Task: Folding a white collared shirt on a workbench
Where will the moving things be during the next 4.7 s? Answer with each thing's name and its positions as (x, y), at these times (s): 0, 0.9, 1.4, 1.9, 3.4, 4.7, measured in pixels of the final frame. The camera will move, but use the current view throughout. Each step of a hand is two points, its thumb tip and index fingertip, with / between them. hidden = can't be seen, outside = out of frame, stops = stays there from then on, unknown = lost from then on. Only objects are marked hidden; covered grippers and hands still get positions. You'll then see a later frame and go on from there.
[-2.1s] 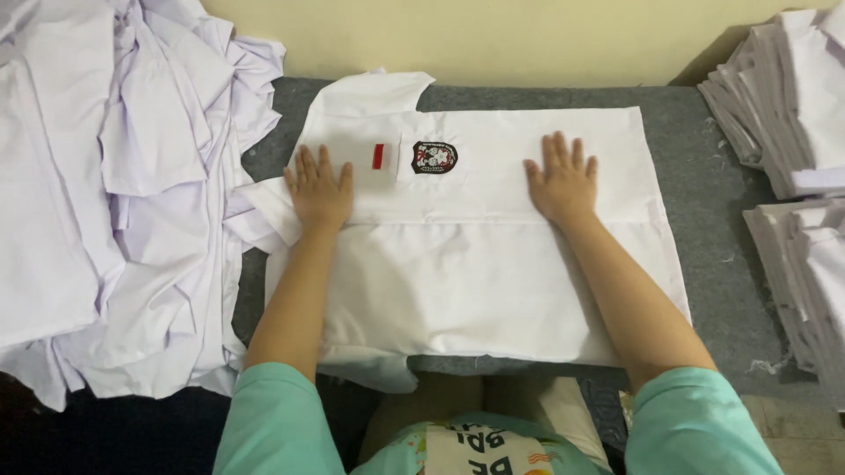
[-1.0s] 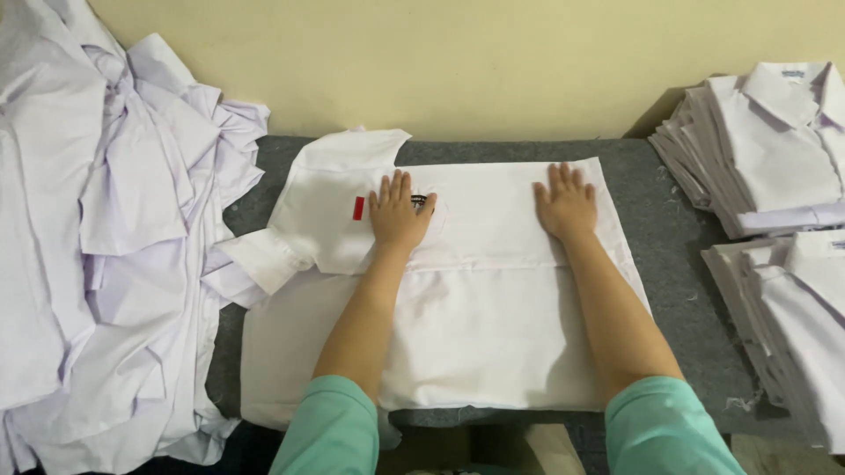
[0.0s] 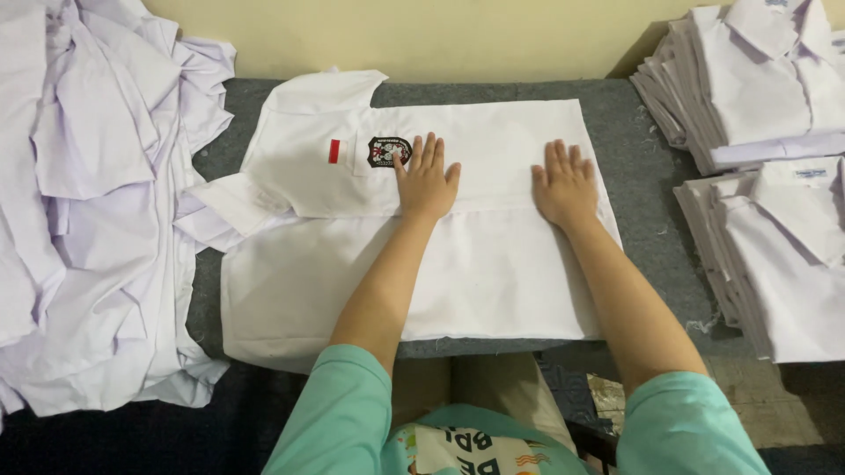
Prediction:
left hand: (458, 164)/(440, 143) (459, 168)/(441, 144) (460, 166)/(445, 144) (480, 139)/(461, 117) (382, 143)/(373, 121) (321, 134)/(307, 121)
right hand: (530, 166)/(545, 147) (493, 171)/(505, 148) (559, 148)/(589, 133) (522, 123)/(538, 110) (508, 126)/(520, 112) (508, 127)/(521, 113)

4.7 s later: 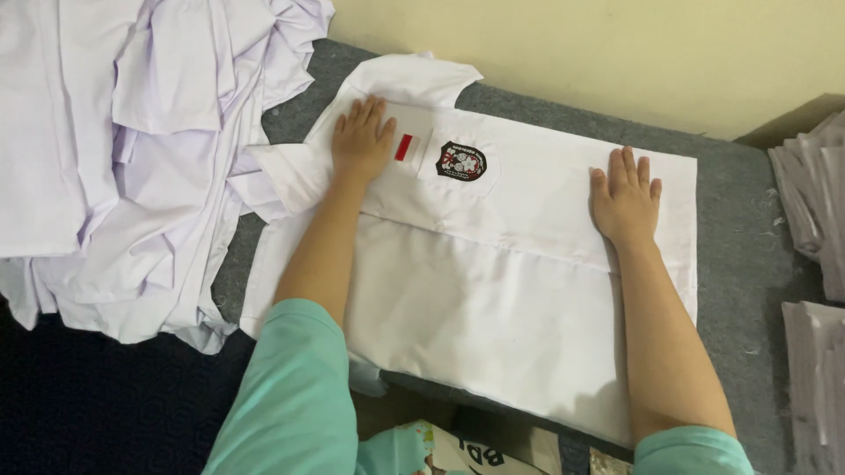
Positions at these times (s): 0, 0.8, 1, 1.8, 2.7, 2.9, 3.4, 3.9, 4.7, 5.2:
left hand: (393, 120)/(383, 102) (394, 164)/(384, 133) (366, 149)/(344, 124) (410, 208)/(395, 175) (361, 156)/(334, 128) (347, 151)/(326, 125) (431, 215)/(423, 169) (458, 247)/(449, 209) (457, 248)/(449, 210) unknown
right hand: (598, 169)/(617, 155) (598, 169)/(617, 154) (597, 168)/(617, 154) (593, 167)/(614, 152) (594, 168)/(613, 148) (594, 169)/(613, 150) (555, 181)/(575, 160) (526, 246)/(548, 217) (497, 256)/(513, 220) (625, 268)/(659, 250)

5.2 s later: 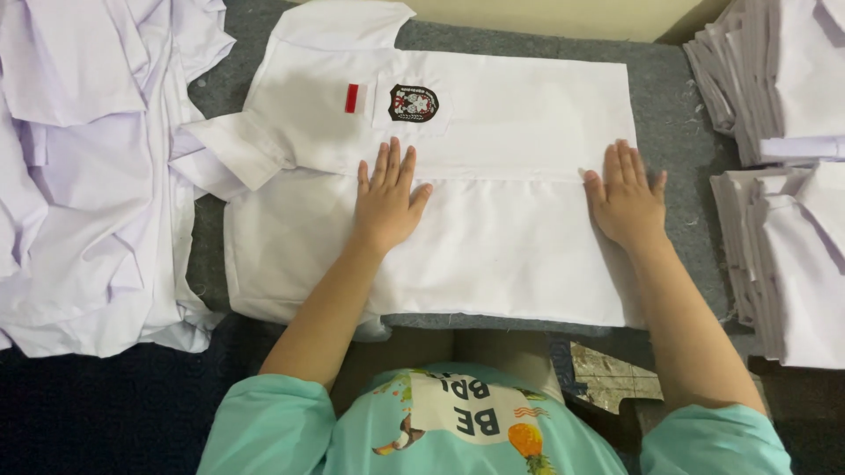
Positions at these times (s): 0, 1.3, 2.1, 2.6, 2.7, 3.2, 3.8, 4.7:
right hand: (586, 170)/(611, 150) (574, 214)/(590, 182) (603, 211)/(625, 188) (642, 196)/(662, 185) (654, 190)/(667, 187) (625, 175)/(637, 179) (634, 177)/(637, 179) (583, 194)/(613, 170)

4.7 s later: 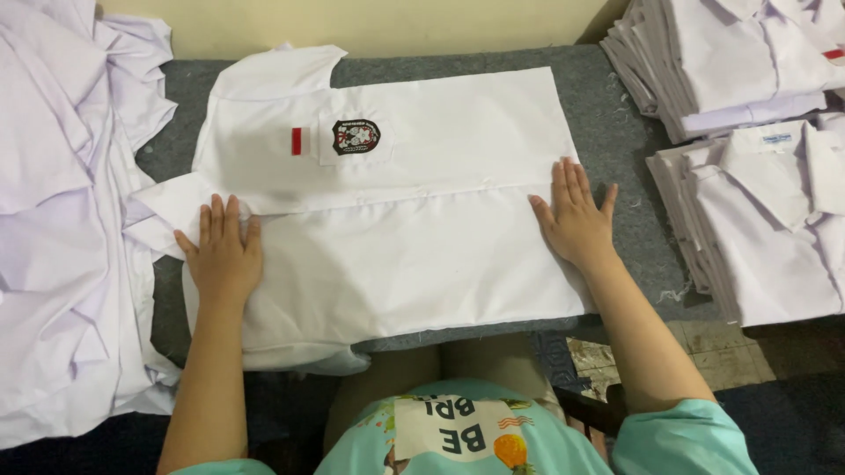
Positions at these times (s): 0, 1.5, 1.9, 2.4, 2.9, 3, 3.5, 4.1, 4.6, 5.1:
left hand: (257, 220)/(232, 201) (206, 300)/(181, 287) (199, 303)/(185, 300) (408, 279)/(395, 246) (265, 270)/(237, 249) (251, 269)/(222, 250) (300, 259)/(276, 229) (261, 253)/(241, 222) (253, 253)/(232, 240) (404, 147)/(394, 122)
right hand: (532, 196)/(558, 168) (473, 271)/(474, 269) (654, 245)/(644, 239) (413, 298)/(414, 257) (538, 245)/(554, 222) (543, 246)/(561, 223) (509, 249)/(540, 204) (526, 222)/(538, 191) (538, 216)/(561, 186) (413, 164)/(425, 130)

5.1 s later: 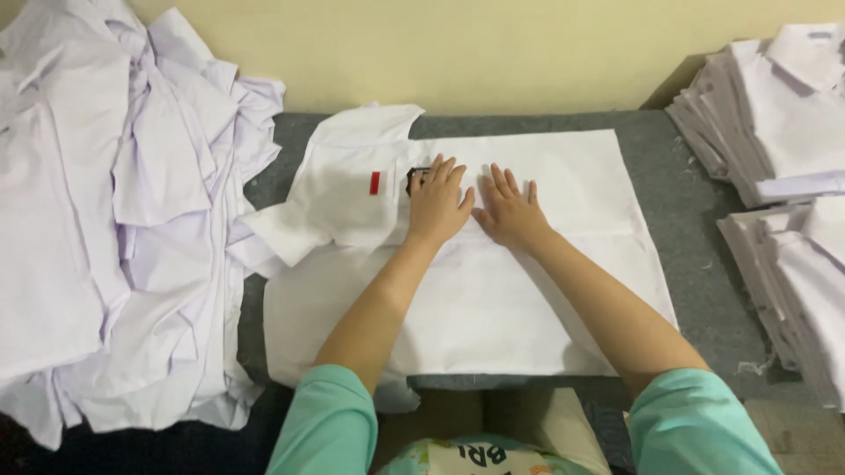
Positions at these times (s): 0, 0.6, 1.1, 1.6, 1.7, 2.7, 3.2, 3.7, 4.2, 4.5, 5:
left hand: (468, 193)/(461, 170) (454, 192)/(437, 169) (503, 231)/(492, 195) (506, 236)/(491, 195) (506, 235)/(491, 194) (506, 235)/(483, 189) stops
right hand: (475, 209)/(488, 179) (583, 165)/(604, 152) (515, 184)/(525, 161) (559, 168)/(580, 148) (537, 176)/(556, 151) (504, 214)/(495, 211) (512, 204)/(512, 197) (521, 209)/(513, 201) (506, 232)/(503, 229) (512, 220)/(511, 218) (504, 229)/(503, 226)

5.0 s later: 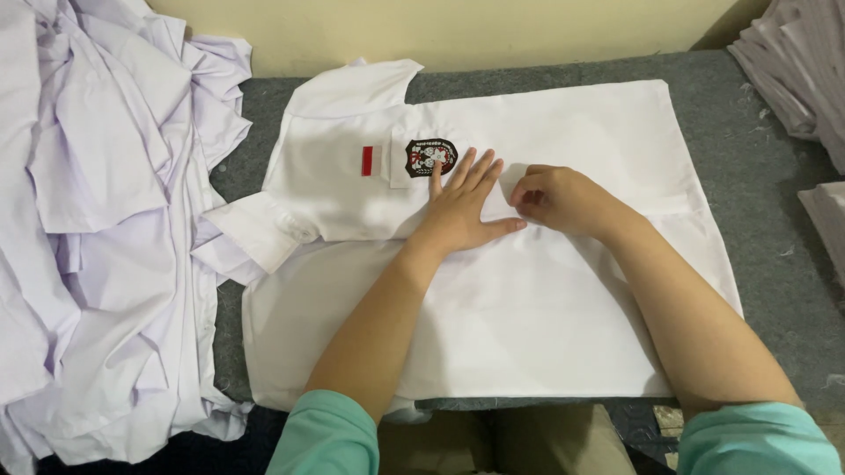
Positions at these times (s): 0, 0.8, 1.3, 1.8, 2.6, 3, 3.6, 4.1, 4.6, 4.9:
white collared shirt with badge and flag patch: (471, 231) (471, 231) (471, 231) (458, 238) (442, 233) (430, 229) (428, 235) (428, 231) (428, 229) (435, 229)
left hand: (524, 223)/(499, 165) (424, 148)/(395, 132) (337, 149)/(308, 137) (326, 183)/(307, 150) (309, 220)/(311, 209) (269, 240)/(293, 205) (272, 185)/(298, 180) (284, 179)/(295, 181) (277, 167)/(284, 162) (300, 208)/(314, 200)
right hand: (522, 213)/(522, 209) (547, 152)/(551, 128) (624, 124)/(646, 102) (626, 129)/(646, 112) (342, 251)/(350, 245) (329, 236)/(335, 227) (327, 238)/(323, 233) (322, 239)/(317, 228) stops

